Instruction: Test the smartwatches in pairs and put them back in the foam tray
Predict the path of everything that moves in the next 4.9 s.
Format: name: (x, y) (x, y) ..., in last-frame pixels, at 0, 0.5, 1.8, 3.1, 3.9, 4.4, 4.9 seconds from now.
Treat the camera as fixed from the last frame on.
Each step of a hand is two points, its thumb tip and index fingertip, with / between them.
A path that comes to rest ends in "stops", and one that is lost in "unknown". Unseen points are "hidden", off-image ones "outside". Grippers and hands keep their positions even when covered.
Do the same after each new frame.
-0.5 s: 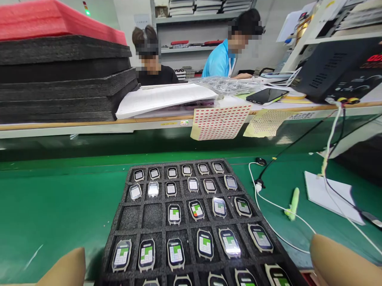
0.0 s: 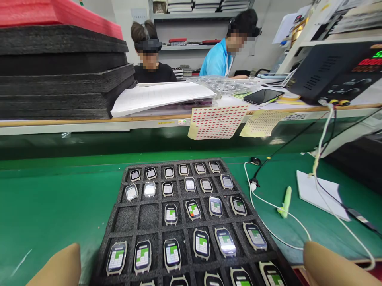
silver smartwatch: hidden hidden (166, 195) (153, 204) (130, 216) stops
silver smartwatch: hidden (196, 185) (192, 195) (180, 201) (148, 210) stops
silver smartwatch: (149, 189) (149, 189) (149, 189) (149, 189) (149, 189) (149, 189) (160, 185)

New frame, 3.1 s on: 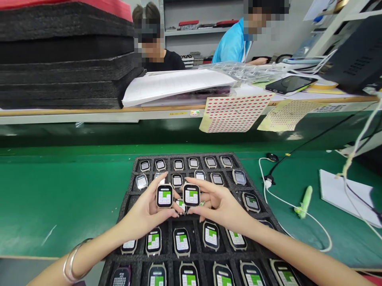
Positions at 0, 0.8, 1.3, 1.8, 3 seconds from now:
silver smartwatch: (165, 195) (141, 205) (141, 205) (141, 205) hidden
silver smartwatch: (192, 195) (158, 200) stops
silver smartwatch: (141, 182) (141, 182) (141, 182) (142, 180) (168, 172)
silver smartwatch: (159, 178) (159, 178) (159, 178) (170, 177) (200, 175)
left hand: (175, 207)/(169, 171) (144, 214)/(149, 198) (140, 211)/(146, 189) (145, 186)/(144, 177) (173, 168)/(175, 156)
right hand: (191, 209)/(185, 178) (162, 207)/(155, 190) (161, 183)/(159, 174) (167, 187)/(163, 169) (199, 167)/(192, 164)

